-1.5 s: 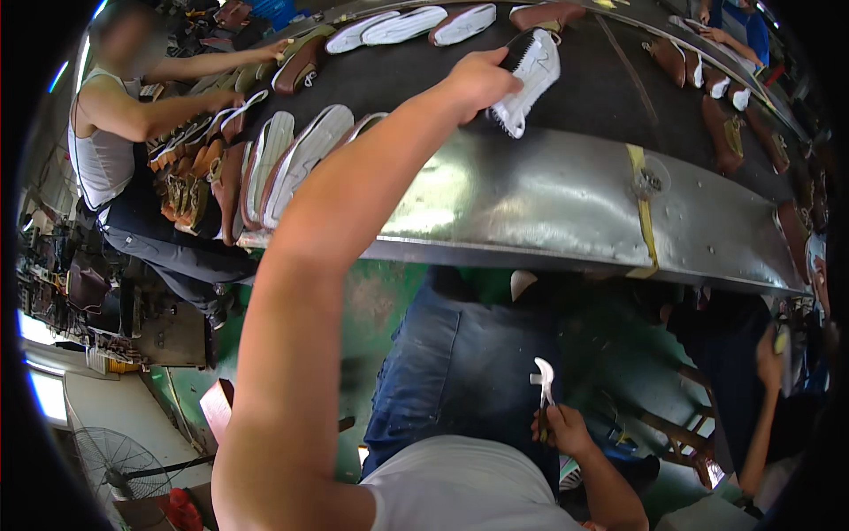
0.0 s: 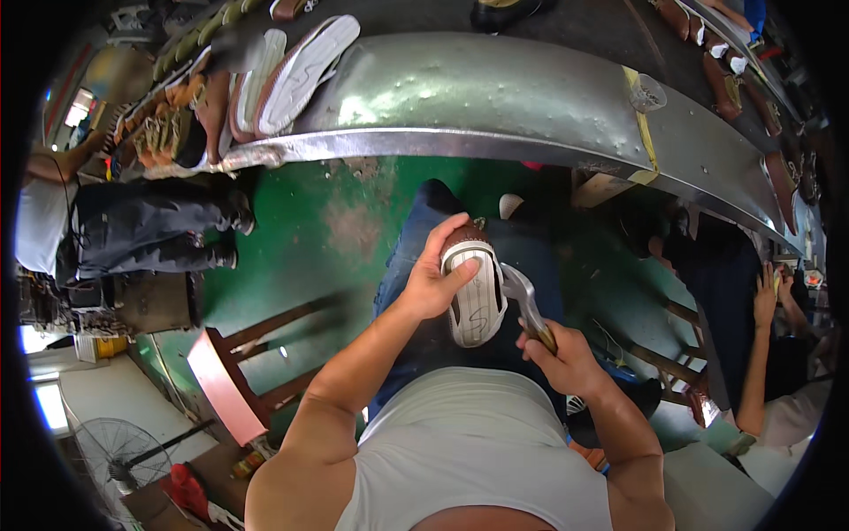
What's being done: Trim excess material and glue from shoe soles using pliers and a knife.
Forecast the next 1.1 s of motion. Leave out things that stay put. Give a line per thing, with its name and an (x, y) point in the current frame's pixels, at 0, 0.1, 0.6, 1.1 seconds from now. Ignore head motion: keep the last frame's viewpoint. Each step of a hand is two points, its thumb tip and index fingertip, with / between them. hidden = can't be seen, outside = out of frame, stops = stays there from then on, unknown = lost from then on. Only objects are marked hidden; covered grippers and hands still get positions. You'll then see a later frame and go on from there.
metal pliers with yellow handle: (529, 309) (520, 310) (497, 279) (506, 278)
left hand: (472, 258)/(457, 210) (473, 270)/(464, 225) (451, 258)/(451, 228) (460, 252)/(457, 226)
right hand: (529, 343)/(523, 328) (516, 342)/(509, 328) (501, 301)/(506, 295) (526, 310)/(531, 300)

